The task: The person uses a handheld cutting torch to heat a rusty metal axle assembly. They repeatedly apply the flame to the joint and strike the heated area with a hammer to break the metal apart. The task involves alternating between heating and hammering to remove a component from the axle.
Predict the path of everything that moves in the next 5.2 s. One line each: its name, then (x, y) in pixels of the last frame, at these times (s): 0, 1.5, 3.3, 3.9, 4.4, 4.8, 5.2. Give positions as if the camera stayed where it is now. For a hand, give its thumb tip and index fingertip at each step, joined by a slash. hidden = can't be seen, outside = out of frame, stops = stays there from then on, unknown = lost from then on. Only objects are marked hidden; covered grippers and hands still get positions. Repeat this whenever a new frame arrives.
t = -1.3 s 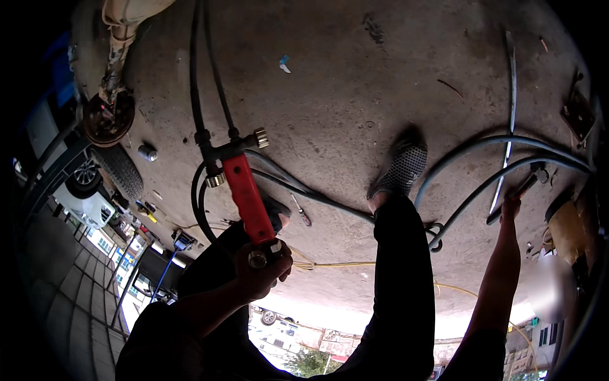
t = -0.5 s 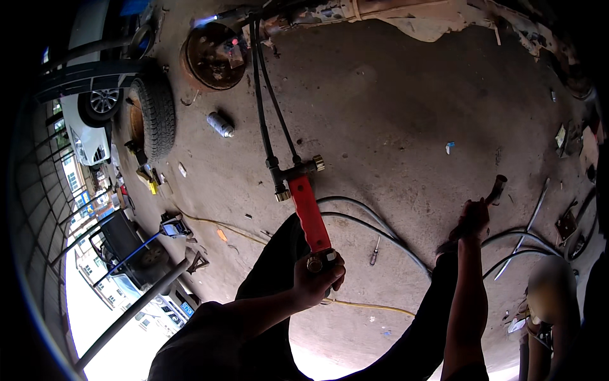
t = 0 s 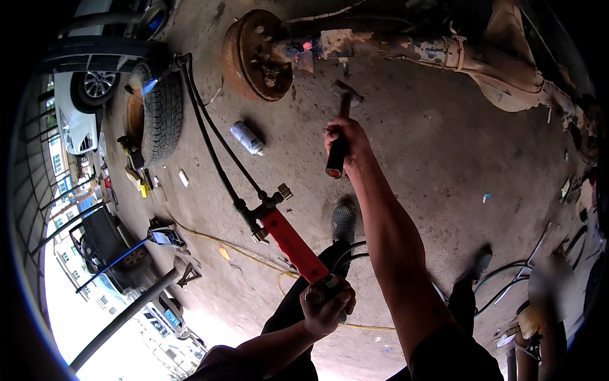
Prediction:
red-handled cutting torch: (270, 215) (280, 208) (270, 193) (268, 186) (317, 212) (400, 220) (391, 210)
hammer with orange and black handle: (342, 122) (433, 144) (388, 140) (324, 126) (429, 189) stops
twin gas hoses: (354, 251) (400, 244) (400, 235) (436, 245) (397, 240) (329, 271) (320, 287)
left hand: (347, 293)/(348, 292) (361, 295)/(363, 286) (360, 280)/(363, 269) (357, 277)/(360, 266) (387, 295)/(388, 291) (411, 318)/(410, 316) (351, 361)/(394, 323)
right hand: (338, 123)/(343, 126) (425, 142)/(428, 144) (377, 149)/(380, 149) (362, 123)/(358, 128) (419, 206)/(422, 205) (420, 252)/(394, 237) (402, 216)/(400, 218)

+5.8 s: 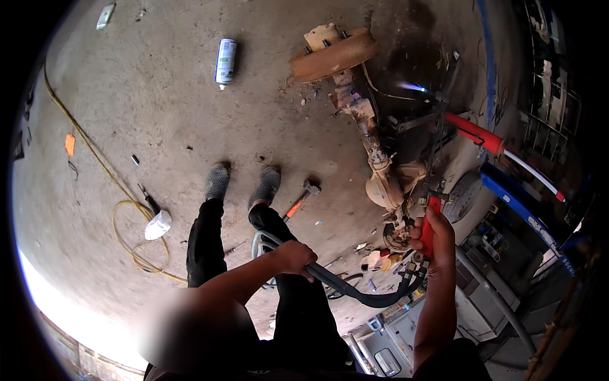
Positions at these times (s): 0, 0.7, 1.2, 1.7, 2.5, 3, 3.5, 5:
red-handled cutting torch: (434, 205) (426, 186) (439, 193) (413, 162) (402, 151) stops
twin gas hoses: (309, 266) (308, 271) (328, 262) (363, 221) (369, 218) (372, 220) (375, 220) (376, 224)
left hand: (310, 281)/(307, 262) (305, 287)/(311, 266) (329, 263)/(330, 249) (429, 163)/(425, 139) (414, 144)/(409, 133) (414, 142)/(407, 135) (416, 139)/(408, 132) (417, 137)/(409, 129)
right hand: (433, 208)/(426, 210) (425, 185)/(421, 195) (431, 194)/(427, 201) (408, 173)/(406, 179) (398, 160)/(398, 169) (396, 159)/(397, 166) (401, 159)/(400, 164) (403, 160)/(401, 165)

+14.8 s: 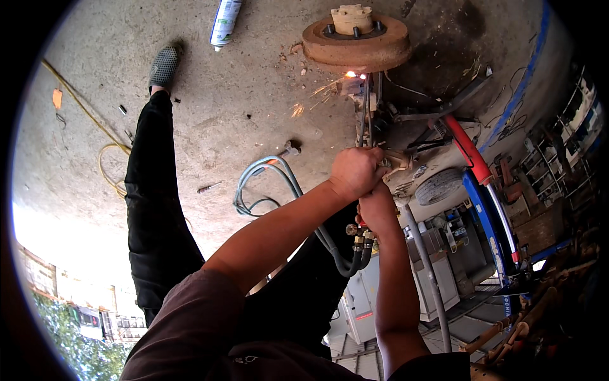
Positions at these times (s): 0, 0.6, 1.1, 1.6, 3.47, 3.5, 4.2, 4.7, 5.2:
red-handled cutting torch: (366, 174) (361, 173) (359, 174) (359, 173) (252, 190) (238, 187) (185, 148) (148, 196) (143, 150)
hammer with orange and black handle: (278, 158) (278, 158) (278, 158) (278, 158) hidden hidden (275, 156) (279, 160) (285, 112)
twin gas hoses: (323, 235) (320, 236) (319, 236) (319, 235) (233, 275) (234, 272) (243, 145) (246, 170) (241, 151)
left hand: (385, 171)/(374, 163) (382, 171)/(370, 164) (381, 172)/(369, 164) (380, 171)/(369, 162) (229, 236)/(224, 218) (226, 250)/(221, 224) (183, 205)/(180, 196) (195, 232)/(178, 210) (177, 195)/(171, 188)
right hand: (360, 185)/(358, 189) (353, 183)/(352, 187) (352, 183)/(351, 189) (352, 183)/(350, 188) (235, 205)/(238, 208) (227, 202)/(232, 204) (267, 158)/(271, 158) (275, 158)/(273, 159) (281, 112)/(282, 112)

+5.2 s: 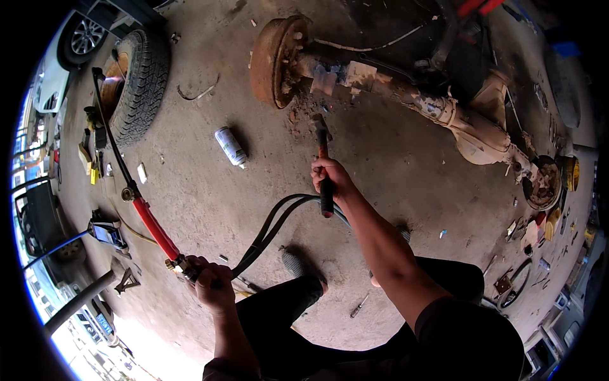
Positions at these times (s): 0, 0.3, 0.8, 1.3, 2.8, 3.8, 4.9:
red-handled cutting torch: (138, 202) (111, 234) (109, 244) (107, 250) (116, 244) (119, 249) (123, 218)
hammer with orange and black handle: (324, 162) (309, 148) (290, 167) (306, 150) (351, 125) (383, 54) (370, 161)
twin gas hoses: (276, 213) (269, 226) (266, 239) (261, 238) (242, 258) (239, 256) (274, 231)
left hand: (209, 271)/(197, 260) (196, 272)/(185, 264) (197, 275)/(187, 267) (194, 275)/(185, 271) (194, 274)/(187, 269) (192, 271)/(186, 267) (195, 257)/(191, 257)
right hand: (317, 163)/(322, 163) (302, 155)/(305, 151) (282, 174)/(286, 173) (299, 162)/(302, 161) (340, 136)/(342, 135) (337, 109)/(345, 87) (355, 159)/(361, 162)

